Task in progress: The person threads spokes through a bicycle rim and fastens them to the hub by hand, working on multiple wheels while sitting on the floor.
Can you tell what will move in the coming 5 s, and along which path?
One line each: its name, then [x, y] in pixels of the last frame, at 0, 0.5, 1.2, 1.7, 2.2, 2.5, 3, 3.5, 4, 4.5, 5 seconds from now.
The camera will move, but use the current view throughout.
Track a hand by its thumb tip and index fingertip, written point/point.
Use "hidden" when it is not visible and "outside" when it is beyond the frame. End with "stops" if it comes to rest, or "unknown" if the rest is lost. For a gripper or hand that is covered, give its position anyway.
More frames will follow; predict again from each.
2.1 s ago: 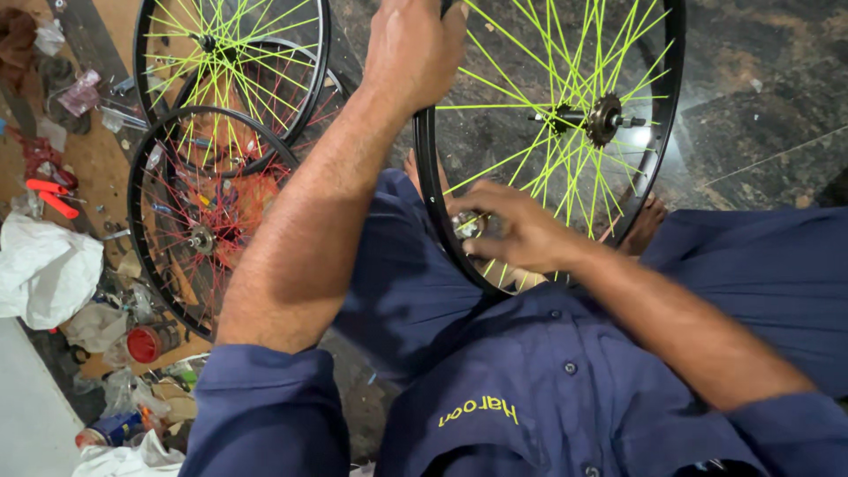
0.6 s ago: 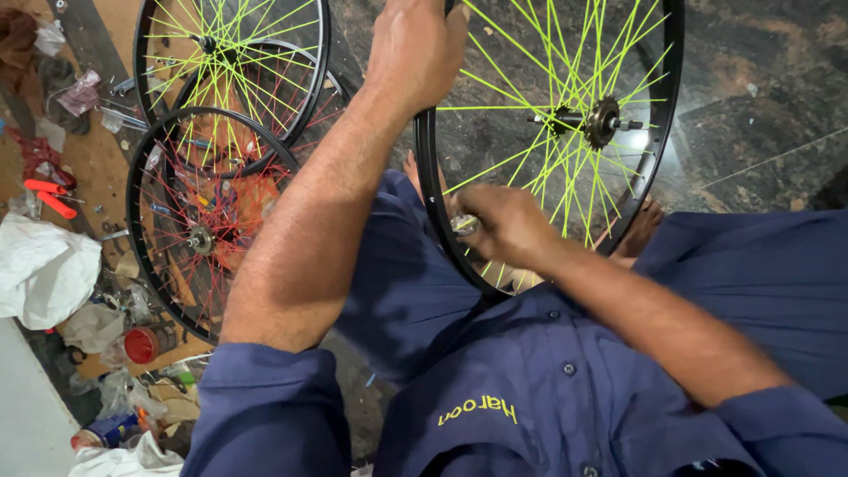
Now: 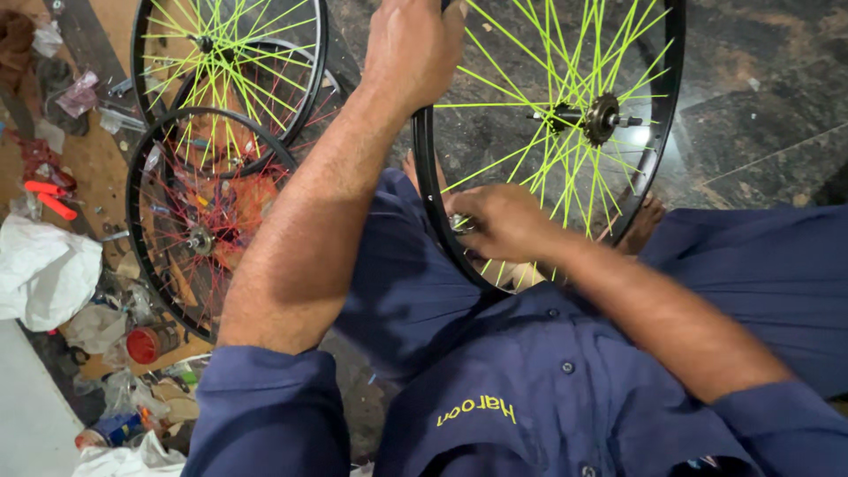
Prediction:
black bicycle wheel with neon green spokes and sprocket: [566, 117] [566, 118] [560, 110] [562, 115] [571, 109] [584, 109] [559, 118] [559, 116] [564, 120] [576, 111] [594, 101]
small round metal spoke wrench: [461, 223] [461, 219] [484, 197] [490, 206] [526, 146] [523, 162] [518, 184] [523, 162] [507, 156] [598, 120] [535, 121]
left hand: [461, 9]/[447, 3] [459, 6]/[447, 11] [439, 44]/outside [440, 58]/outside [443, 107]/outside [455, 116]/outside [458, 48]/outside [451, 51]/outside [448, 59]/outside [447, 178]/[443, 140] [471, 172]/[472, 153]
right hand: [463, 240]/[448, 211] [471, 242]/[470, 222] [487, 224]/[491, 202] [496, 226]/[496, 208] [525, 118]/[520, 122] [466, 116]/[459, 111] [495, 201]/[501, 173] [516, 164]/[520, 158] [502, 165]/[503, 155] [608, 129]/[606, 117] [554, 130]/[540, 114]

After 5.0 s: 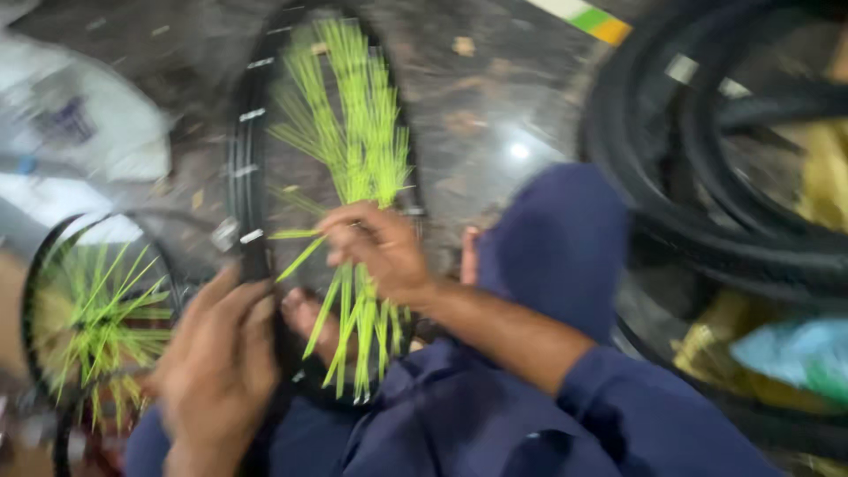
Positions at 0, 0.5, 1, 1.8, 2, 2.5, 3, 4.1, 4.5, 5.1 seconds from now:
black bicycle wheel with neon green spokes and sprocket: [338, 212] [310, 212] [376, 186] [349, 219] [346, 204] [302, 173] [299, 177] [312, 196] [322, 198] [328, 200]
small round metal spoke wrench: [322, 233] [249, 263] [397, 201] [427, 201] [430, 202] [373, 224] hidden [308, 247] [306, 255] [306, 259]
left hand: [262, 299]/[255, 285] [189, 357]/[169, 348] [320, 244]/[310, 207] [318, 238]/[367, 221] [364, 248]/[365, 200] [292, 181]/[318, 159] [317, 219]/[323, 172] [271, 277]/[283, 238] [268, 281]/[272, 243] [271, 283]/[276, 245]
right hand: [341, 234]/[328, 225] [223, 271]/[217, 268] [373, 202]/[371, 197] [419, 199]/[415, 184] [419, 194]/[423, 173] [375, 222]/[374, 214] [373, 210]/[376, 202] [318, 249]/[317, 235] [314, 281]/[309, 254] [306, 285]/[314, 253]

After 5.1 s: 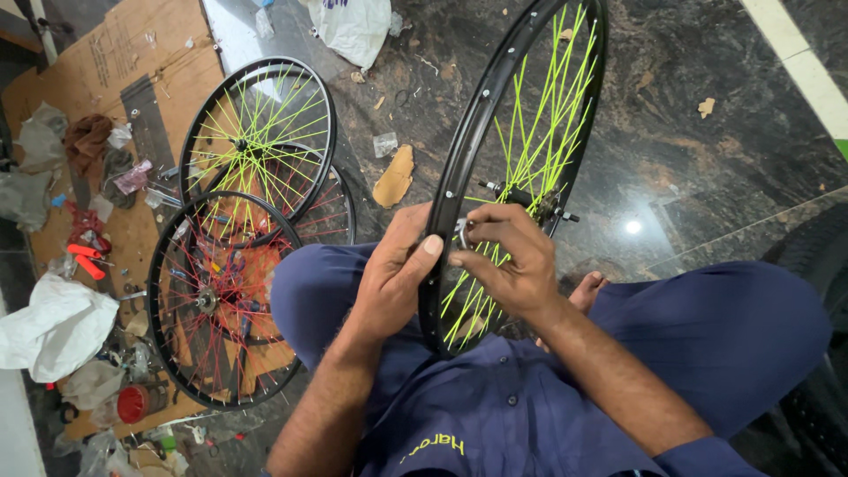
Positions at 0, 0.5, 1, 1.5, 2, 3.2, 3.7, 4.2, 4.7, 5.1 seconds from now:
black bicycle wheel with neon green spokes and sprocket: [519, 192] [529, 191] [523, 185] [535, 190] [538, 197] [508, 178] [510, 179] [520, 186] [505, 170] [501, 172]
small round metal spoke wrench: [464, 233] [459, 244] [437, 251] [451, 252] [443, 257] [422, 243] [433, 244] [428, 252] hidden hidden
left hand: [434, 242]/[450, 209] [438, 249]/[451, 214] [405, 253]/[410, 214] [404, 252]/[411, 220] [402, 254]/[409, 227] [357, 209]/[364, 169] [363, 233]/[366, 207] [376, 240]/[381, 208] [402, 216]/[406, 191] [415, 224]/[418, 199]
right hand: [453, 256]/[474, 231] [473, 238]/[461, 232] [435, 274]/[425, 222] [444, 277]/[439, 240] [449, 259]/[452, 241] [407, 265]/[419, 217] [422, 264]/[429, 232] [431, 252]/[435, 237] [401, 248]/[399, 215] [371, 230]/[369, 196]

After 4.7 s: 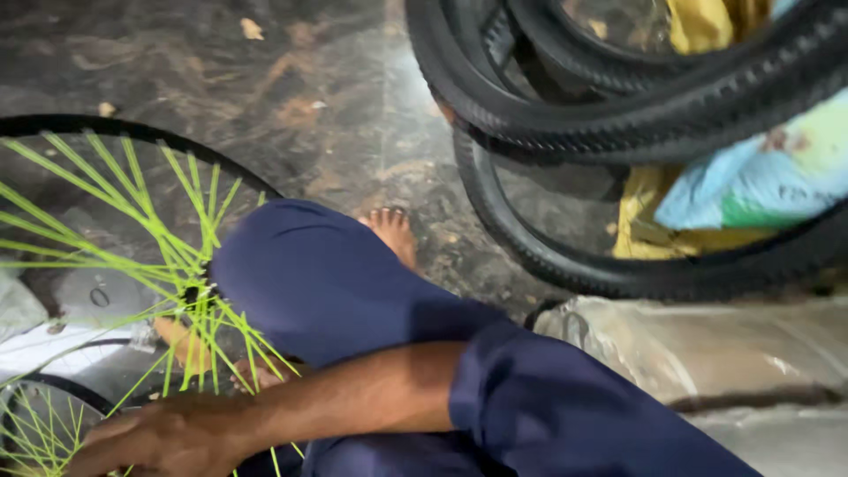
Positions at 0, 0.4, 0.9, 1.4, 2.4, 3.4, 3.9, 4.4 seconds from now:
black bicycle wheel with neon green spokes and sprocket: [179, 291] [190, 287] [193, 285] [204, 291] [225, 286] [154, 364] [130, 406] [118, 430]
small round metal spoke wrench: hidden hidden hidden hidden hidden [247, 321] [68, 375] outside
left hand: [125, 443]/[115, 415] [162, 417]/[150, 392] [139, 449]/[126, 418] [114, 474]/[98, 439] outside/[108, 433] [235, 450]/[196, 408] [197, 462]/[122, 401] [139, 432]/[147, 357]
right hand: outside [135, 468]/[95, 455] outside outside outside/[158, 462] [261, 325]/[255, 311] [85, 394]/[86, 361] outside

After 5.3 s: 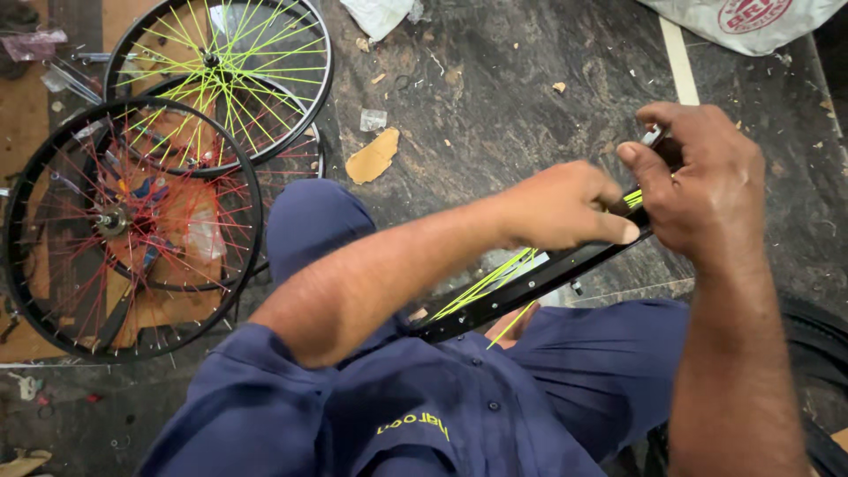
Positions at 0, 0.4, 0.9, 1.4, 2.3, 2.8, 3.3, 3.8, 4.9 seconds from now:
black bicycle wheel with neon green spokes and sprocket: [563, 252] [576, 245] [590, 243] [599, 235] [605, 222] [598, 214] [602, 207] [600, 204] [584, 217]
small round metal spoke wrench: [652, 135] [639, 131] [651, 121] [658, 243] hidden hidden hidden hidden hidden
left hand: [632, 236]/[610, 229] [619, 225]/[597, 245] [624, 216]/[609, 212] [595, 210]/[588, 220] [580, 298]/[562, 196] [575, 297]/[555, 195] [574, 302]/[554, 196] [570, 303]/[550, 199] [605, 271]/[610, 163]
right hand: [627, 148]/[646, 123] [616, 143]/[635, 109] [624, 133]/[650, 97] [638, 255]/[674, 231] [541, 259]/[556, 231] [561, 278]/[572, 245] [542, 262]/[552, 229] [556, 279]/[565, 249] [564, 281]/[561, 268]

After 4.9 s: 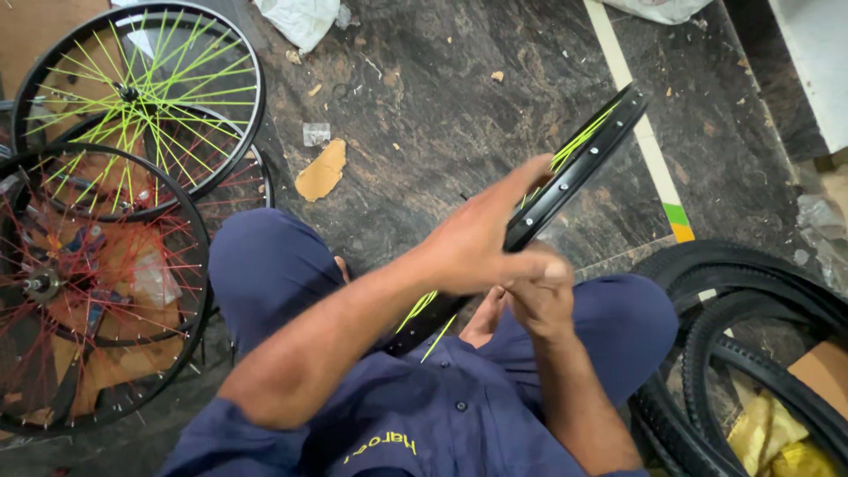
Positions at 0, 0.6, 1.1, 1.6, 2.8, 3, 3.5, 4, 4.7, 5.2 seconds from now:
black bicycle wheel with neon green spokes and sprocket: [523, 219] [537, 206] [535, 209] [529, 206] [534, 211] [528, 205] [539, 212] [539, 214] stops
left hand: [547, 270]/[543, 164] [501, 295]/[502, 209] [498, 306]/[490, 203] [496, 300]/[482, 202] [498, 308]/[485, 208] [502, 308]/[475, 202] [502, 312]/[487, 208] [505, 313]/[489, 208] [505, 318]/[492, 213] [504, 320]/[489, 216]
right hand: [515, 278]/[511, 265] [542, 231]/[528, 224] [522, 254]/[527, 217] [532, 233]/[521, 216] [511, 252]/[526, 229] [506, 265]/[510, 227] [509, 260]/[519, 238] [523, 270]/[536, 247] [518, 279]/[536, 254] [539, 252]/[546, 229]

